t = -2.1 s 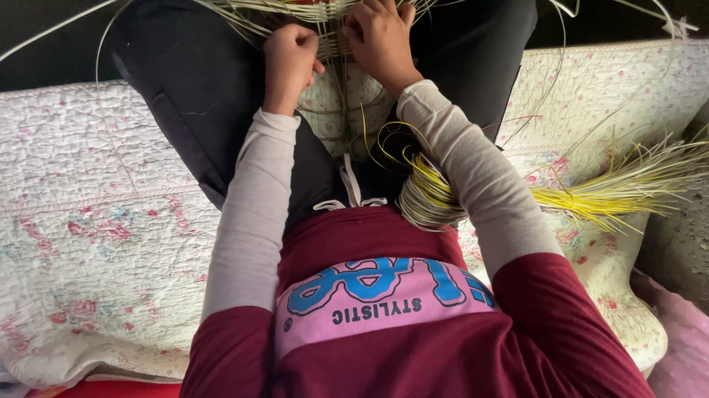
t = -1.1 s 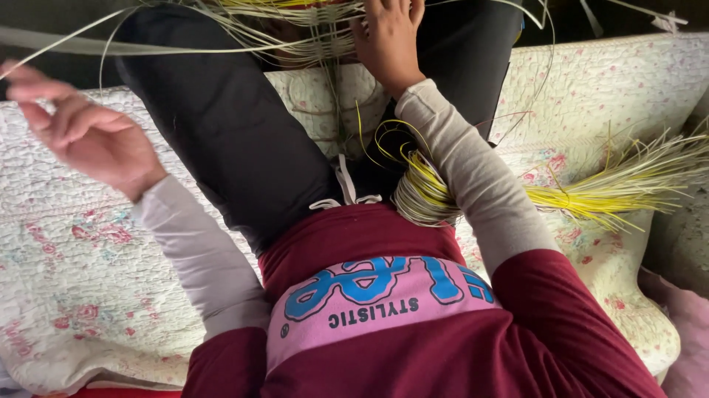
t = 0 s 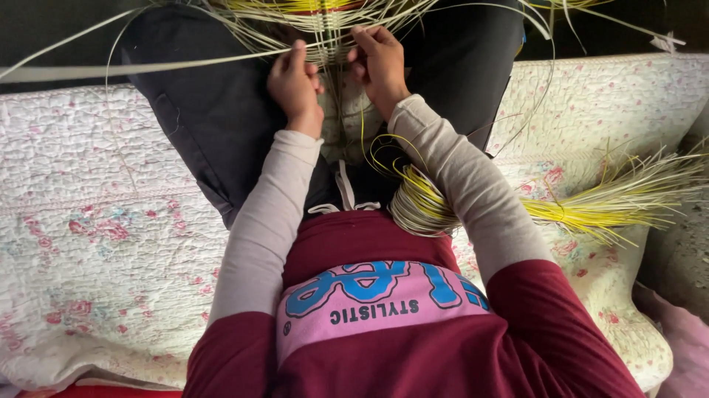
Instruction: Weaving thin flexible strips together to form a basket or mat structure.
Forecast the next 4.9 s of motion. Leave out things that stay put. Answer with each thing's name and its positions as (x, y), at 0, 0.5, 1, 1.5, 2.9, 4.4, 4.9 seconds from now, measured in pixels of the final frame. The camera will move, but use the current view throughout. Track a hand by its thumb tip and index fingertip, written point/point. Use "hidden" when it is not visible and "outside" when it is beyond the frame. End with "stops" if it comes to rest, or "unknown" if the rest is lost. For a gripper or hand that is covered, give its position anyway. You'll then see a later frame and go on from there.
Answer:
woven panel of cream and yellow strips: (326, 22) (322, 21) (332, 14) (332, 14) (331, 13) (343, 30) (335, 45)
thin cream weaving strip: (188, 64) (213, 22) outside (300, 2) hidden hidden hidden
left hand: (294, 44)/(301, 52) (242, 29)/(238, 16) (334, 22)/(329, 9) (314, 18)/(308, 11) (323, 43)/(325, 46) (334, 41)/(334, 47) (378, 187)/(380, 185)
right hand: (360, 28)/(365, 39) (360, 9)/(361, 12) (363, 4)/(357, 5) outside (351, 49)/(344, 37) (372, 40)/(365, 40) (374, 38)/(371, 53)

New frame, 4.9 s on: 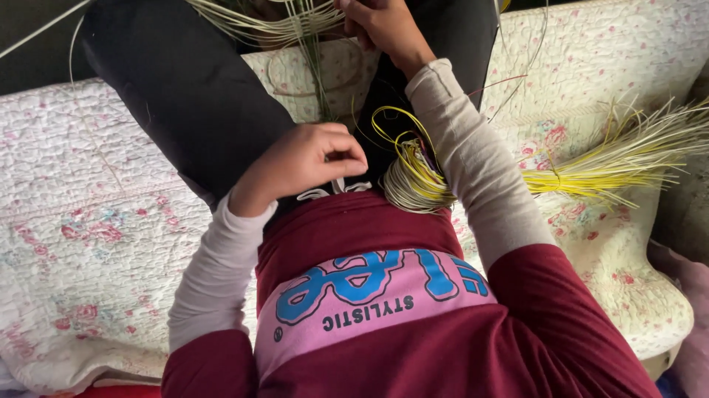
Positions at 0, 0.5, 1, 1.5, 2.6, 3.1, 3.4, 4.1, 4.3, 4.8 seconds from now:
woven panel of cream and yellow strips: (301, 15) (301, 16) (301, 13) outside outside stops
thin cream weaving strip: hidden hidden hidden (242, 76) (292, 37) (294, 32) (293, 29) (292, 31) (293, 30) (218, 52)
left hand: (359, 168)/(362, 166) (383, 186)/(374, 184) (381, 179)/(380, 182) (126, 40)/(144, 29) (293, 61)/(295, 42) (278, 47)/(276, 31) (286, 47)/(285, 29) (261, 26)/(260, 15) (271, 34)/(270, 21) (274, 29)/(272, 20)
right hand: (344, 4)/(344, 21) (342, 7)/(342, 19) (349, 10)/(345, 14) (331, 72)/(311, 96) (301, 53)/(288, 32) (315, 33)/(315, 23) (305, 42)/(295, 25) (339, 11)/outside (315, 27)/(314, 22) (325, 18)/outside

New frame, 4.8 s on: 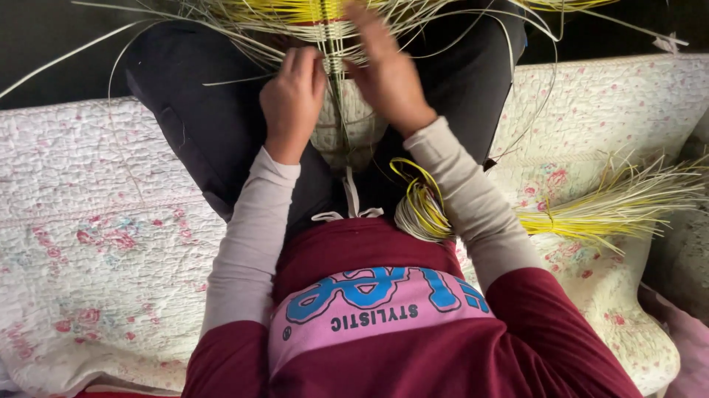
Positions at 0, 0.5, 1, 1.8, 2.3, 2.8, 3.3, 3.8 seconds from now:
thin cream weaving strip: (260, 77) (331, 56) (332, 52) (336, 39) hidden hidden hidden hidden
left hand: (312, 62)/(313, 54) (315, 64)/(315, 62) (315, 62)/(317, 61) (320, 45)/(327, 46) (337, 49)/(341, 55) (332, 56)/(329, 59) stops
right hand: (357, 56)/(364, 16) (356, 47)/(362, 1) (349, 49)/(350, 44) (353, 38)/(354, 34) (369, 40)/(368, 36) (363, 49)/(361, 46) (358, 50)/(359, 48) (355, 50)/(358, 48)

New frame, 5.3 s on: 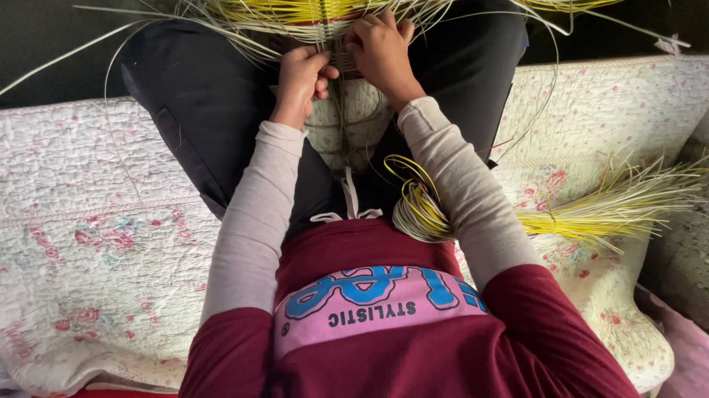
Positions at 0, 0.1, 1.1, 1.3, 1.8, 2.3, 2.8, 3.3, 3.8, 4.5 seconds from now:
thin cream weaving strip: hidden hidden hidden hidden hidden (274, 58) (255, 47) hidden hidden hidden
left hand: (325, 53)/(328, 56) (324, 54)/(328, 55) (315, 53)/(319, 49) (318, 53)/(322, 53) (310, 60)/(314, 53) (224, 77)/(231, 65) (220, 28)/(208, 22) (312, 50)/(312, 51) (312, 52)/(309, 59) (318, 56)/(308, 64)

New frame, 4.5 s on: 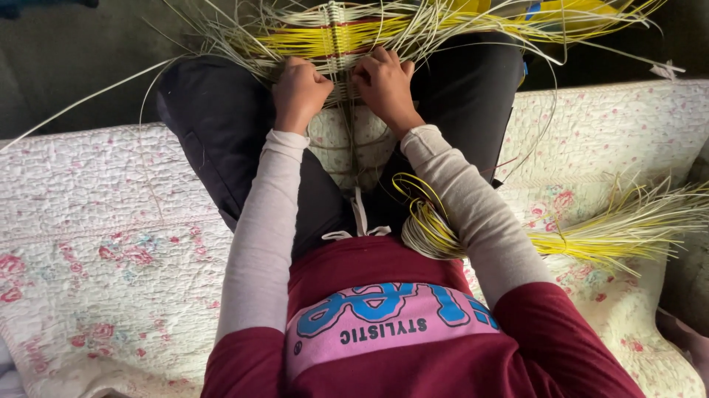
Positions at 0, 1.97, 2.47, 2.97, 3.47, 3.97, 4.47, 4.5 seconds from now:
woven panel of cream and yellow strips: (336, 46) (336, 52) (335, 53) (336, 62) (342, 69) (347, 71) stops
thin cream weaving strip: hidden (190, 105) (198, 98) (212, 87) hidden hidden hidden hidden
left hand: (324, 84)/(315, 91) (22, 154)/(19, 120) unknown
right hand: (357, 79)/(360, 74) (394, 73)/(399, 72) (418, 67)/(420, 65) (415, 62)/(420, 47) (430, 73)/(437, 78) (424, 89)/(422, 76) (409, 100)/(404, 89) (408, 102)/(403, 89)

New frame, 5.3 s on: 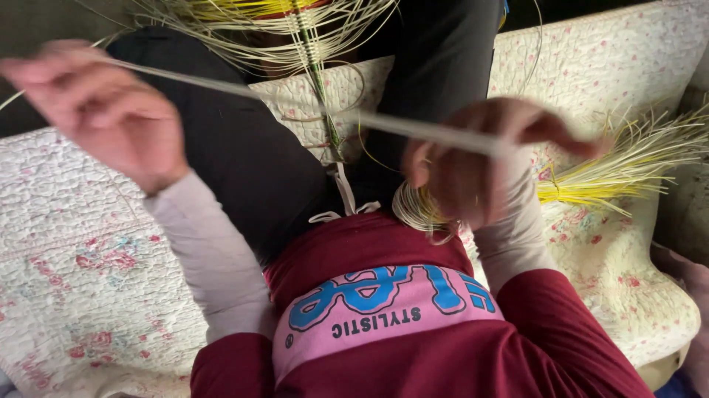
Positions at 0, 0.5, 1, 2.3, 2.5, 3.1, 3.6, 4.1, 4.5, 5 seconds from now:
thin cream weaving strip: (277, 99) (121, 18) (315, 66) (220, 65) (310, 42) (304, 47) (314, 23) hidden hidden hidden
left hand: (9, 75)/(23, 69) (139, 43)/(126, 35) (302, 75)/(298, 65) (272, 49)/(272, 45) (295, 51)/(295, 42) (295, 51)/(303, 59) (287, 33)/(287, 32) (273, 32)/(275, 25) (273, 35)/(270, 43) (284, 39)/(296, 47)
right hand: (609, 144)/(486, 212) outside (329, 68)/(330, 60) outside (323, 45)/(324, 45) (309, 54)/(305, 44) (338, 30)/(333, 11) (338, 28)/(341, 23) (327, 19)/(336, 22) (319, 23)/(320, 14)

